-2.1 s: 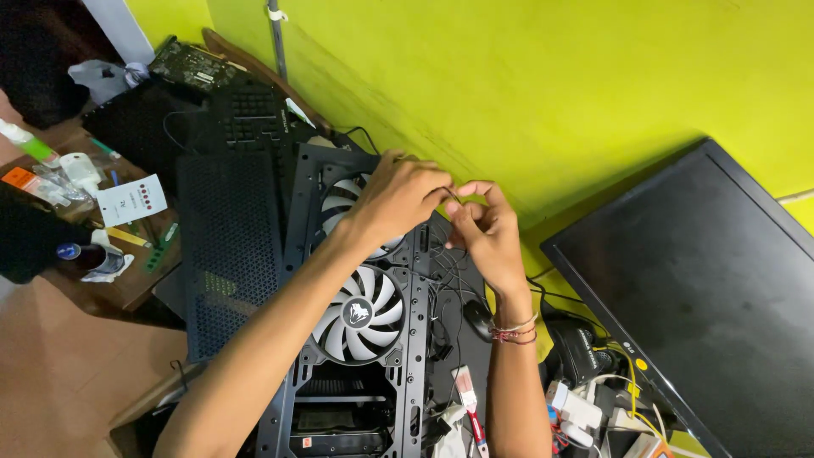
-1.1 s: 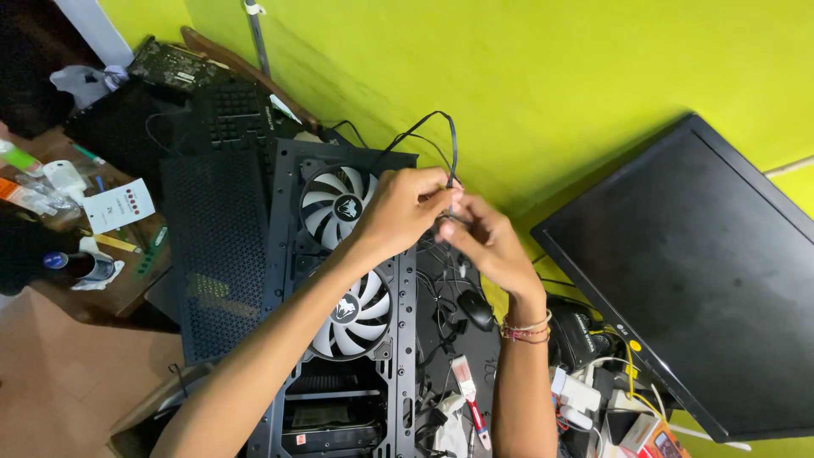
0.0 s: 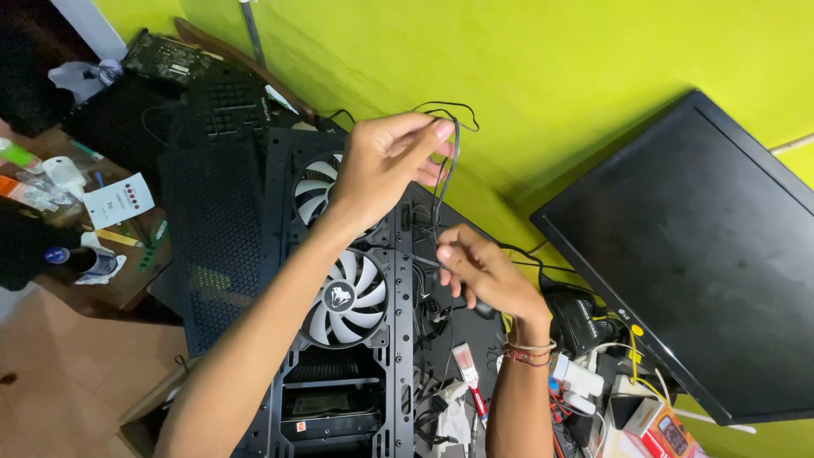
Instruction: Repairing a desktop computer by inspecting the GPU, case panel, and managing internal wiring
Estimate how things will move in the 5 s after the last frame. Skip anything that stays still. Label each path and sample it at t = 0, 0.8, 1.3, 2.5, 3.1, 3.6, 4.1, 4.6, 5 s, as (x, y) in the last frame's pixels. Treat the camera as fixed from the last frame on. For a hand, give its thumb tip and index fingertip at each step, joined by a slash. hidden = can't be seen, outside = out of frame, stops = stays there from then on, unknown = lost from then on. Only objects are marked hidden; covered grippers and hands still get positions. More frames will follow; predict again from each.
black fan cable bunch with connectors: (444, 188) (474, 220) (457, 221) (461, 242) (452, 244) (450, 257) (465, 276) (470, 286) (452, 301)
left hand: (443, 129)/(454, 135) (462, 233)/(456, 235) (451, 225)/(438, 248) (444, 234)/(433, 248) (452, 227)/(452, 237) (452, 226)/(449, 232) (460, 271)/(459, 267) (467, 283)/(465, 276) (454, 278)/(458, 277)
right hand: (444, 249)/(435, 248) (487, 197)/(470, 205) (464, 235)/(466, 207) (469, 245)/(470, 235) (463, 256)/(467, 244) (457, 276)/(449, 263) (457, 300)/(464, 277) (473, 301)/(469, 281) (465, 315)/(466, 323)

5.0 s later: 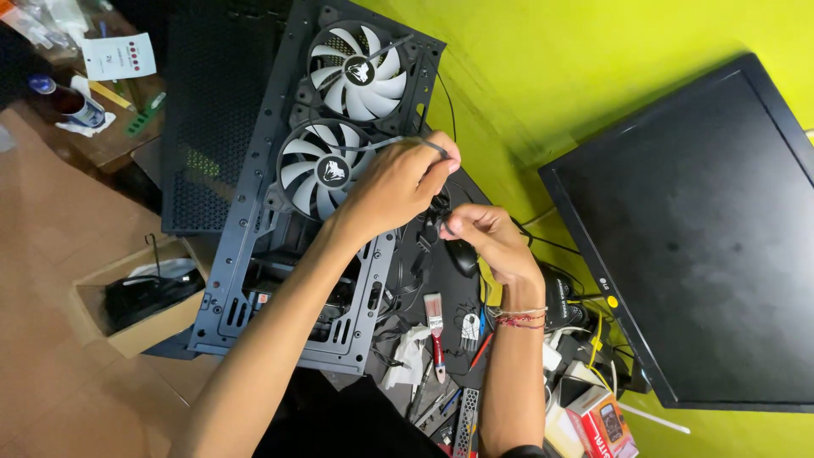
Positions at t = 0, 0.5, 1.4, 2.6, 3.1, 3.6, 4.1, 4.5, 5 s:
black fan cable bunch with connectors: (439, 197) (423, 177) (346, 178) (339, 218) (336, 220) (334, 229) (339, 214) (358, 172) (391, 159)
left hand: (447, 162)/(450, 162) (418, 125)/(422, 119) (373, 190)/(353, 157) (360, 220)/(351, 205) (359, 220)/(350, 202) (358, 225)/(349, 206) (362, 218)/(338, 191) (352, 165)/(360, 154) (382, 153)/(380, 151)
right hand: (449, 222)/(448, 231) (435, 239)/(439, 228) (431, 243)/(450, 195) (400, 272)/(404, 233) (432, 233)/(431, 228) outside (487, 240)/(549, 209) (431, 208)/(433, 178) (429, 207)/(424, 187)

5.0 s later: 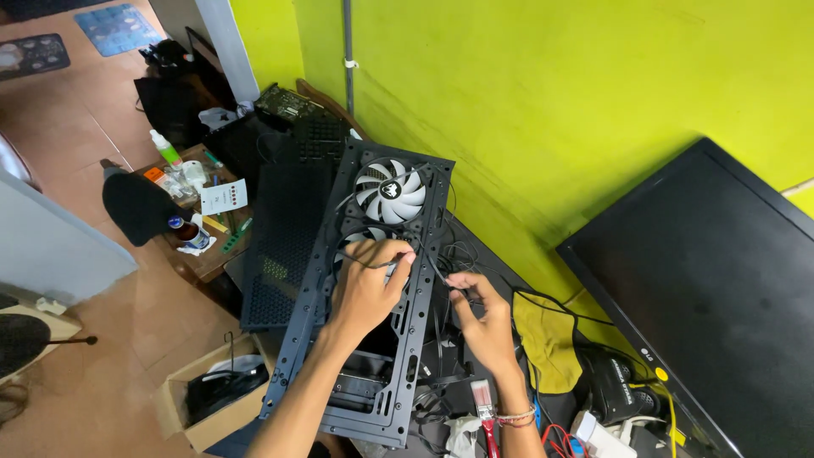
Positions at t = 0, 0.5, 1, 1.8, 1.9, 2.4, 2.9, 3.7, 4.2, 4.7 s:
black fan cable bunch with connectors: (420, 258) (403, 269) (390, 259) (389, 261) (385, 259) (385, 259) (390, 262) (391, 263) (412, 266) (462, 300)
left hand: (412, 254)/(410, 253) (372, 253)/(385, 267) (372, 249)/(379, 262) (382, 269)/(391, 260) (386, 267)/(392, 250) (387, 256)/(383, 266) (391, 256)/(376, 244) (380, 253)/(379, 220) (387, 234)/(396, 202) (487, 340)/(468, 362)
right hand: (455, 295)/(449, 279) (439, 287)/(430, 276) (400, 271)/(396, 255) (397, 272)/(393, 252) (396, 271)/(392, 255) (396, 266)/(391, 261) (399, 269)/(406, 261) (407, 268)/(406, 258) (440, 280)/(419, 273) (490, 259)/(444, 280)

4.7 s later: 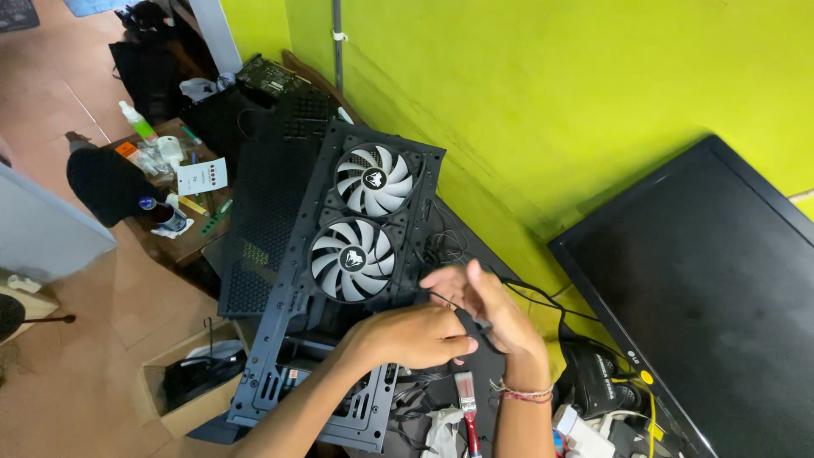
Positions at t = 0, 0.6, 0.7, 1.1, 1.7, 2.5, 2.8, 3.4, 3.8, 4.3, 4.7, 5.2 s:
black fan cable bunch with connectors: (445, 302) (506, 265) (528, 260) (500, 279) (448, 208) (427, 203) (426, 219) (425, 225) stops
left hand: (470, 344)/(449, 365) (500, 292)/(485, 269) (475, 232)/(449, 206) (438, 161)/(465, 179) (368, 133)/(386, 132) (376, 180)/(388, 187) (378, 182)/(388, 187) (373, 180)/(386, 185) (372, 181)/(385, 184) (370, 180)/(384, 182) (371, 179)/(384, 185) (374, 173)/(386, 176)
right hand: (476, 260)/(428, 278) (523, 276)/(514, 267) (563, 281)/(551, 278) (537, 315)/(534, 284) (504, 221)/(498, 222) (430, 186)/(457, 191) (428, 208)/(453, 207) (436, 234)/(441, 194) (432, 212)/(438, 204) (424, 208)/(427, 211) (427, 214)/(424, 212) (439, 243)/(434, 239)

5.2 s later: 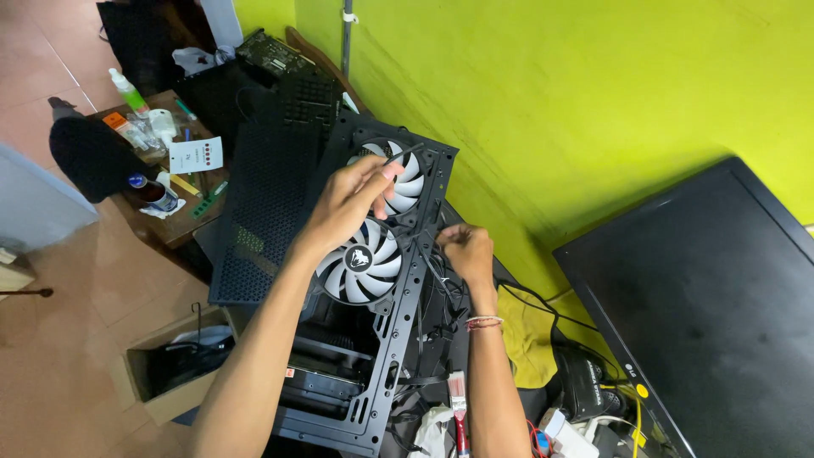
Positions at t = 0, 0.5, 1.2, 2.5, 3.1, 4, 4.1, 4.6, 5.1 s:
black fan cable bunch with connectors: (430, 223) (427, 208) (439, 209) (431, 208) (437, 210) (432, 209) (436, 210) (441, 202) (442, 194)
left hand: (391, 171)/(402, 174) (407, 174)/(407, 154) (418, 196)/(408, 165) (419, 201)/(405, 160) (438, 212)/(433, 220) (437, 180)/(443, 136) (447, 173)/(460, 133) (452, 180)/(450, 162) (448, 184)/(434, 155)
right hand: (445, 243)/(440, 239) (443, 235)/(442, 216) (482, 205)/(477, 204) (459, 226)/(456, 199) (436, 231)/(444, 201) (424, 221)/(431, 213) (429, 233)/(438, 213) (441, 227)/(441, 210) (442, 215)/(454, 200)

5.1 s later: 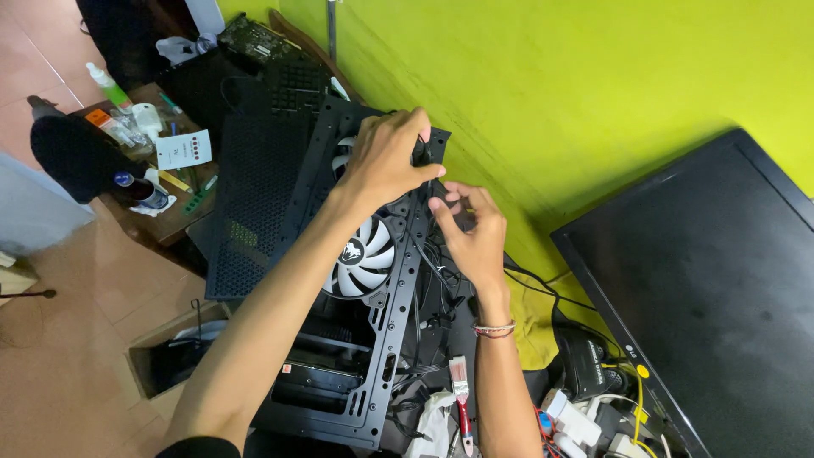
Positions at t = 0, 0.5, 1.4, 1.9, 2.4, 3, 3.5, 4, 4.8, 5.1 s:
black fan cable bunch with connectors: (431, 181) (439, 190) (428, 244) (444, 242) (506, 245) (448, 256) (475, 215) (466, 205) (473, 201) (474, 198)
left hand: (438, 169)/(421, 139) (442, 166)/(446, 117) (419, 224)/(435, 197) (409, 211)/(418, 203) (493, 349)/(487, 338) (436, 227)/(453, 217) (421, 215)/(435, 212) (428, 215)/(424, 191) (421, 216)/(431, 183) (422, 219)/(424, 188)
right hand: (431, 204)/(445, 186) (437, 211)/(443, 200) (434, 264)/(433, 259) (473, 295)/(465, 290) (525, 252)/(502, 240) (452, 276)/(455, 247) (471, 217)/(488, 199) (468, 215)/(478, 196) (477, 210)/(486, 193) (480, 205)/(486, 193)

